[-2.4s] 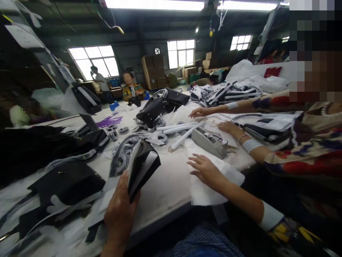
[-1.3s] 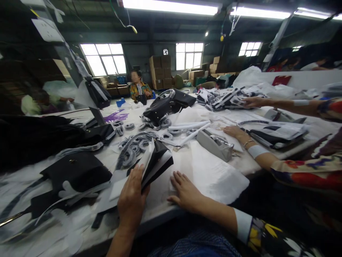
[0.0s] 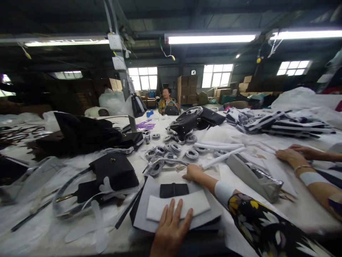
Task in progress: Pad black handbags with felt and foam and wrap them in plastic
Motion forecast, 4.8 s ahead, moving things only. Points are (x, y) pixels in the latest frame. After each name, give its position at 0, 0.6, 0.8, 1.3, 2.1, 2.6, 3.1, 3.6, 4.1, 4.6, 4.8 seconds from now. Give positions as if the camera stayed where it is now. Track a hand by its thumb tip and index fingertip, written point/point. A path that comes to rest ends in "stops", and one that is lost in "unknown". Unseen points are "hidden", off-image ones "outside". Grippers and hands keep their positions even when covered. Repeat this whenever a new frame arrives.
clear plastic wrapping strip: (184, 175) (185, 168) (193, 180) (198, 208) (199, 209) (198, 209) (197, 206) (197, 203) (198, 245) outside (203, 226)
left hand: (186, 225)/(193, 211) (180, 221)/(192, 210) (178, 218)/(191, 207) (177, 212)/(187, 200) (183, 219)/(194, 204) (185, 221)/(193, 203) stops
right hand: (181, 172)/(182, 168) (184, 173)/(183, 172) (193, 180)/(188, 179) (205, 212)/(192, 204) (189, 181)/(188, 185) (184, 184)/(184, 186) (193, 189)/(188, 190) (209, 243)/(198, 237) (206, 253)/(198, 254) outside (211, 228)/(203, 213)

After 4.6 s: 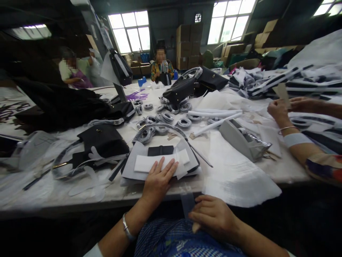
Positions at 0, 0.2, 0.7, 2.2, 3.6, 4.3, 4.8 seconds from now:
clear plastic wrapping strip: (188, 203) (185, 181) (185, 179) (188, 197) (182, 162) (181, 157) (181, 159)
left hand: (170, 177)/(177, 163) (171, 177)/(177, 163) (171, 179)/(177, 163) (177, 175)/(180, 166) (174, 172)/(177, 165) (176, 174)/(179, 162) (176, 175)/(179, 163)
right hand: (193, 222)/(187, 214) (190, 183)/(182, 172) (190, 181)/(182, 180) (195, 206)/(182, 199) (178, 160)/(177, 152) (233, 134)/(232, 133) unknown

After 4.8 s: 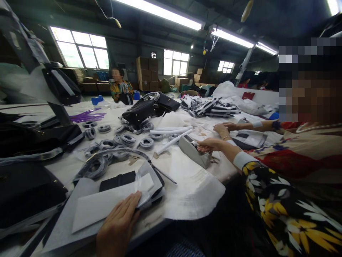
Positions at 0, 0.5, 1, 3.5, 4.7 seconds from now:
clear plastic wrapping strip: (144, 186) (143, 182) (144, 182) (135, 186) (142, 187)
left hand: (137, 210)/(140, 192) (136, 211)/(140, 192) (136, 212)/(140, 192) (132, 208)/(138, 194) (135, 206)/(141, 199)

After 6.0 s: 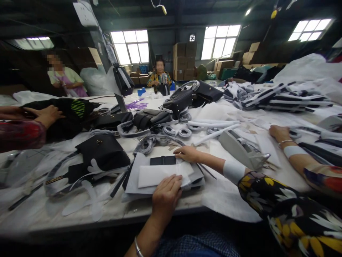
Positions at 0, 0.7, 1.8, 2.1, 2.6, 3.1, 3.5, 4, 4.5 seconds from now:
black handbag with felt and foam padding: (162, 173) (162, 174) (164, 165) (166, 161) (165, 160) (167, 159) (166, 160) (162, 153) (162, 153)
clear plastic wrapping strip: (183, 173) (184, 173) (180, 154) (182, 150) (180, 148) (181, 151) (180, 151) (173, 144) (174, 142)
clear plastic wrapping strip: hidden hidden hidden (218, 174) (216, 182) (195, 184) (187, 174) (176, 180) (175, 193)
left hand: (179, 187)/(183, 181) (142, 191)/(156, 179) (155, 189)/(158, 172) (152, 183)/(155, 169) (154, 182)/(155, 168) (151, 182)/(154, 169) (150, 181)/(153, 168) (147, 176)/(146, 161) (147, 176)/(146, 161)
right hand: (175, 156)/(172, 155) (186, 197)/(177, 188) (164, 182)/(165, 177) (172, 187)/(168, 176) (208, 171)/(206, 174) (180, 204)/(178, 208) (173, 198)/(174, 176) (165, 207)/(164, 183) (160, 182)/(164, 166)

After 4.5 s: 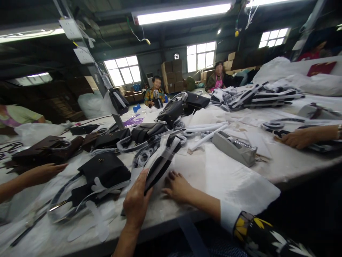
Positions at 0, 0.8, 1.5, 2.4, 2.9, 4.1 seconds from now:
black handbag with felt and foam padding: (160, 161) (160, 156) (175, 185) (175, 186) (185, 188) (185, 188)
clear plastic wrapping strip: (169, 149) (170, 146) hidden (192, 182) (198, 183) (198, 183)
clear plastic wrapping strip: (176, 196) (167, 188) hidden (157, 165) (151, 157) (162, 205)
left hand: (149, 185)/(146, 170) (148, 179)/(148, 165) (165, 205)/(176, 198) (171, 208)/(178, 199) (178, 213)/(185, 205) (166, 216)/(168, 208)
right hand: (162, 190)/(165, 174) (163, 214)/(157, 201) (171, 172)/(167, 173) (162, 165)/(167, 163) (150, 154)/(155, 154) (174, 211)/(162, 214)

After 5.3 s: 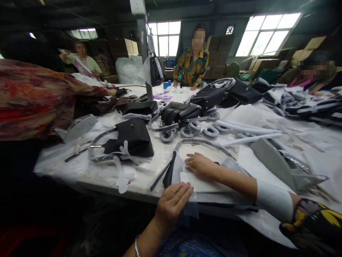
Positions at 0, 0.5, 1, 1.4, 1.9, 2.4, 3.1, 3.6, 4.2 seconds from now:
clear plastic wrapping strip: (188, 193) (190, 190) (191, 186) (190, 194) (188, 192) (188, 189) (191, 202) (188, 184) (187, 181)

